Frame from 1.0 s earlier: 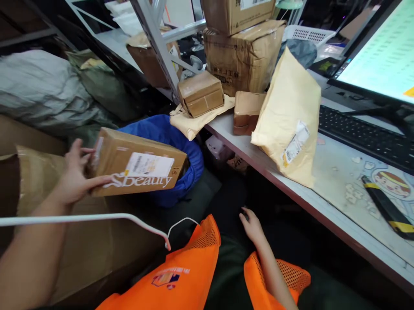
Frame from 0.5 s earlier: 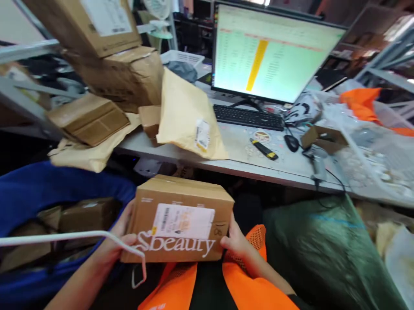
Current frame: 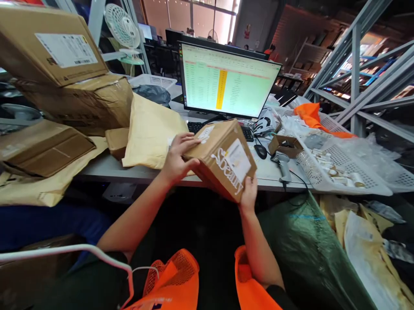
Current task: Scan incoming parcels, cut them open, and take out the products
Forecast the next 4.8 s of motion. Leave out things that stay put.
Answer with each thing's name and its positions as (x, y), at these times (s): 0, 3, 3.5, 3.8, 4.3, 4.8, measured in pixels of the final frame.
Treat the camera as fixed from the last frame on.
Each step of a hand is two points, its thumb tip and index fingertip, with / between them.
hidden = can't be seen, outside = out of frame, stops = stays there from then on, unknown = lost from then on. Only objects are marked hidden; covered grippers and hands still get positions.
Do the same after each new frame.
brown Sbeauty cardboard box: (222, 159) hidden (203, 151) (221, 158) (203, 150) (202, 151)
black and yellow utility knife: (238, 160) (238, 160) (238, 160) (237, 159) (237, 159) (243, 184)
right hand: (249, 176)/(251, 169) (225, 140)/(224, 138) (247, 174)/(245, 156) (248, 168)/(249, 156) (235, 160)/(239, 156) (245, 191)/(244, 179)

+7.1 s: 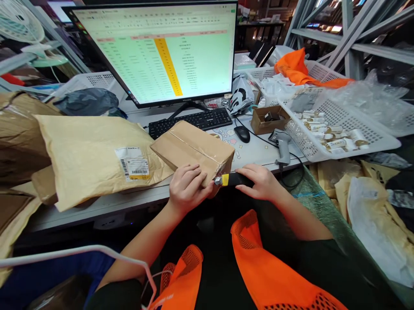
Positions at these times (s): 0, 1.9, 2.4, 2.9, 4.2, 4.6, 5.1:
brown Sbeauty cardboard box: (193, 153) (221, 153) (215, 150) (215, 150) (217, 148) (218, 146) (215, 149)
black and yellow utility knife: (232, 179) hidden (253, 160) stops
white sachets: hidden hidden (204, 142) (204, 142) (213, 147) (87, 104) (153, 184)
left hand: (210, 180)/(206, 177) (212, 140)/(218, 120) (205, 109)/(210, 104) (203, 115)/(206, 114) (208, 162)/(209, 144) (135, 111)/(120, 95) (210, 128)/(215, 125)
right hand: (236, 185)/(233, 173) (235, 147)/(235, 139) (243, 144)/(247, 129) (270, 169)/(262, 177) (260, 145)/(260, 142) (264, 145)/(263, 138) (263, 131)/(264, 125)

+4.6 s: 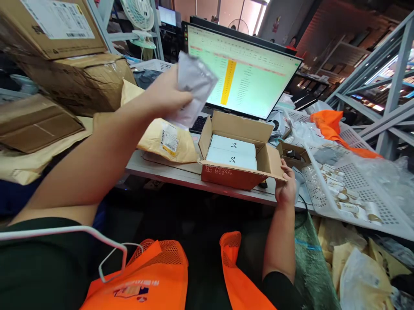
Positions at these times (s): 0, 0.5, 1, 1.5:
brown Sbeauty cardboard box: (238, 158) (237, 159) (235, 147) (210, 163)
white sachets: (193, 89) (185, 160) (185, 160) hidden
pale blue product box: (234, 146) (234, 146) (240, 143) (209, 153)
pale blue product box: (232, 160) (232, 160) (226, 167) (221, 173)
left hand: (203, 104)/(197, 89) (247, 139)/(251, 139) (247, 160)/(249, 156) (207, 196)/(211, 174)
right hand: (283, 174)/(283, 169) (288, 162)/(290, 158) (286, 124)/(281, 119) (244, 142)/(244, 141)

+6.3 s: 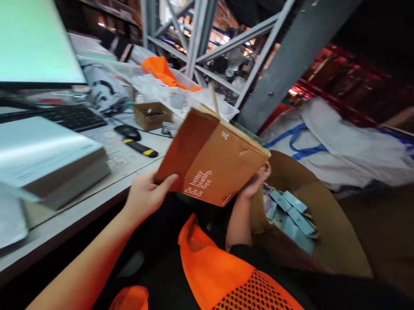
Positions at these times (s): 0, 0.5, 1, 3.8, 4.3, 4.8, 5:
brown Sbeauty cardboard box: (212, 158) outside hidden hidden hidden hidden hidden
grey barcode scanner: (169, 129) (169, 129) hidden (144, 145) (153, 163) (89, 192) (90, 195)
pale blue product box: (49, 155) hidden hidden hidden (33, 152) stops
left hand: (178, 175)/(174, 178) (374, 71)/(347, 20) (246, 126)/(242, 91) unknown

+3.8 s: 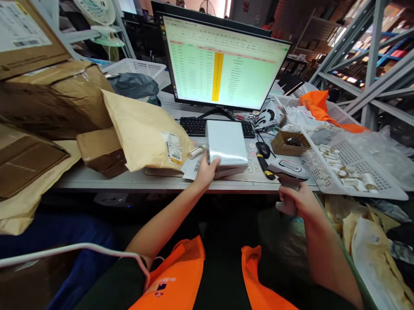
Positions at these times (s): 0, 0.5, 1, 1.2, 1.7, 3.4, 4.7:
grey barcode scanner: (287, 173) (282, 190) (254, 195) (252, 195) (264, 202) (248, 208) (289, 162)
white sachets: (193, 169) (193, 169) (193, 169) (193, 169) (193, 169) (197, 183) (200, 166)
small white-capped bottle: (196, 152) (199, 146) (207, 161) (207, 164) (200, 181) (167, 188) (197, 178)
right hand: (277, 188)/(279, 189) (272, 199)/(275, 203) (243, 211)/(235, 193) (243, 212)/(234, 192) (254, 215)/(249, 207) (240, 221)/(237, 210) (286, 163)/(290, 162)

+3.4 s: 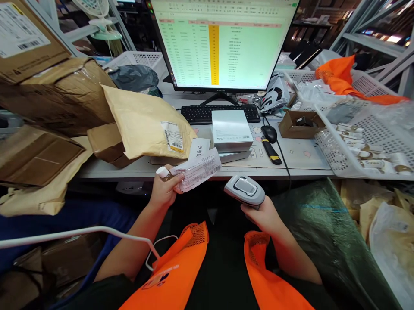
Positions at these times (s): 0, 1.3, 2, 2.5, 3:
grey barcode scanner: (245, 192) (298, 145) (303, 150) stops
white sachets: (197, 170) (202, 154) (199, 174) (278, 168) (333, 73)
small white-capped bottle: (164, 174) (198, 166) (187, 171) (174, 188) (160, 208)
left hand: (186, 175)/(175, 177) (201, 168)/(201, 164) (191, 175)/(188, 173) unknown
right hand: (239, 205)/(236, 195) (295, 146)/(299, 146) (202, 186)/(199, 185) (274, 175)/(275, 168) (335, 70)/(331, 74)

